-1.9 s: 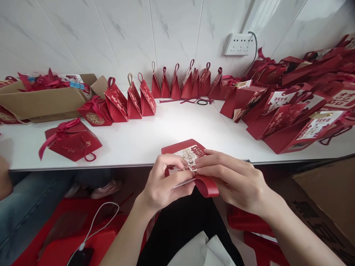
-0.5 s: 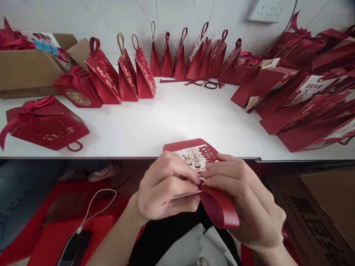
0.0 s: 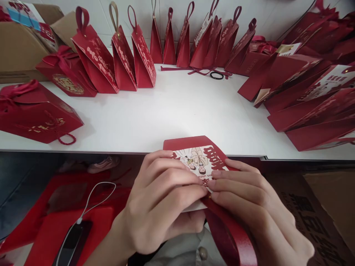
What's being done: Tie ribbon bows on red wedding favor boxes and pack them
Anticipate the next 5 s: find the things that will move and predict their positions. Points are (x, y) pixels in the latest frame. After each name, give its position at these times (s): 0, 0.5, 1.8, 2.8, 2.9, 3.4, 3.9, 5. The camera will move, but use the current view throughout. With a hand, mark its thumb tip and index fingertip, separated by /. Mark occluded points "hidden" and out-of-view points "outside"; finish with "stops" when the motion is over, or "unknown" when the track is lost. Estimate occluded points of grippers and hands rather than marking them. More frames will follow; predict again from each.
red favor box with bride-and-groom card and window: (195, 167) (192, 170) (217, 237) (286, 259) (283, 244) (264, 236) (252, 246) (229, 220)
left hand: (222, 225)/(211, 196) (200, 202)/(205, 215) (234, 173)/(232, 158) (335, 138)/(285, 143) (335, 139)/(284, 137) (266, 170)/(254, 177) (259, 188)/(243, 181) (232, 164)/(219, 166)
right hand: (227, 213)/(207, 200) (226, 203)/(206, 198) (231, 167)/(222, 175) (280, 172)/(270, 178) (282, 168)/(273, 174) (278, 168)/(271, 179) (263, 179)/(252, 179) (237, 164)/(231, 172)

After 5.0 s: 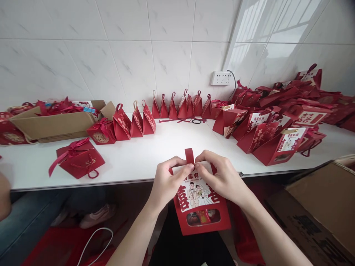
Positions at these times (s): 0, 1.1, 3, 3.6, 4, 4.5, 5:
red favor box with bride-and-groom card and window: (200, 197) (204, 198) (213, 176) (217, 162) (209, 152) (218, 141) (229, 143)
left hand: (194, 163)/(193, 169) (186, 144)/(193, 151) (196, 169)/(202, 163) (192, 178)/(196, 159) (190, 161)/(194, 150) (196, 154)/(198, 141) (207, 149)/(209, 139)
right hand: (198, 164)/(197, 170) (202, 160)/(203, 166) (225, 153)/(220, 158) (248, 142)/(234, 139) (233, 125)/(222, 127) (252, 123)/(232, 134) (260, 124)/(243, 134)

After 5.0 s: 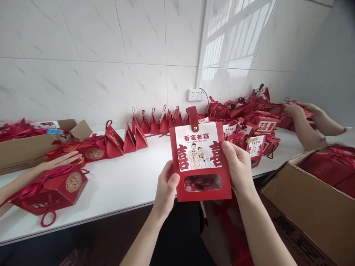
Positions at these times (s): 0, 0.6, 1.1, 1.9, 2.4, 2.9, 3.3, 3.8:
red favor box with bride-and-groom card and window: (200, 161) (225, 170) (228, 179) (245, 172) (290, 210) outside outside outside
left hand: (179, 170)/(184, 157) (207, 170)/(205, 161) (200, 179)/(205, 160) (227, 168)/(222, 162) (248, 179)/(248, 166) (319, 193)/(336, 181) (313, 192)/(333, 184) (320, 192)/(325, 183)
right hand: (222, 142)/(212, 150) (262, 153)/(244, 163) (276, 163)/(247, 159) (285, 159)/(267, 168) (310, 211)/(309, 207) outside outside unknown

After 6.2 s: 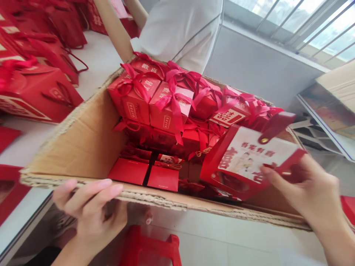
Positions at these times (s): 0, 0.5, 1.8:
red favor box with bride-and-groom card and window: (250, 163) (209, 166) (247, 186)
left hand: (120, 192)/(112, 192) (120, 196)/(125, 186) (121, 194)/(123, 179)
right hand: (261, 166)/(270, 161) (217, 163)/(225, 161) (347, 191)/(295, 165)

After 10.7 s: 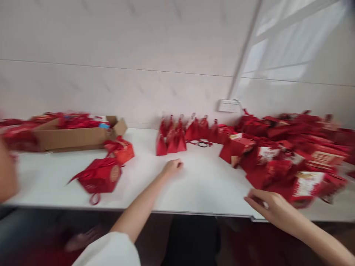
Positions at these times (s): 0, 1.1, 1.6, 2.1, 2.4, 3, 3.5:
orange-red patterned box with ribbon and gold cord: (121, 151) (121, 151) (144, 151) (173, 151) (181, 148) (183, 168) (183, 165)
left hand: (181, 165)/(180, 169) (95, 159)/(92, 153) unknown
right hand: (245, 199)/(253, 207) (177, 178)/(178, 184) (177, 177)/(178, 183) (176, 146)/(179, 150) (194, 141)/(193, 137) (189, 147)/(188, 147) (191, 156)/(197, 167)

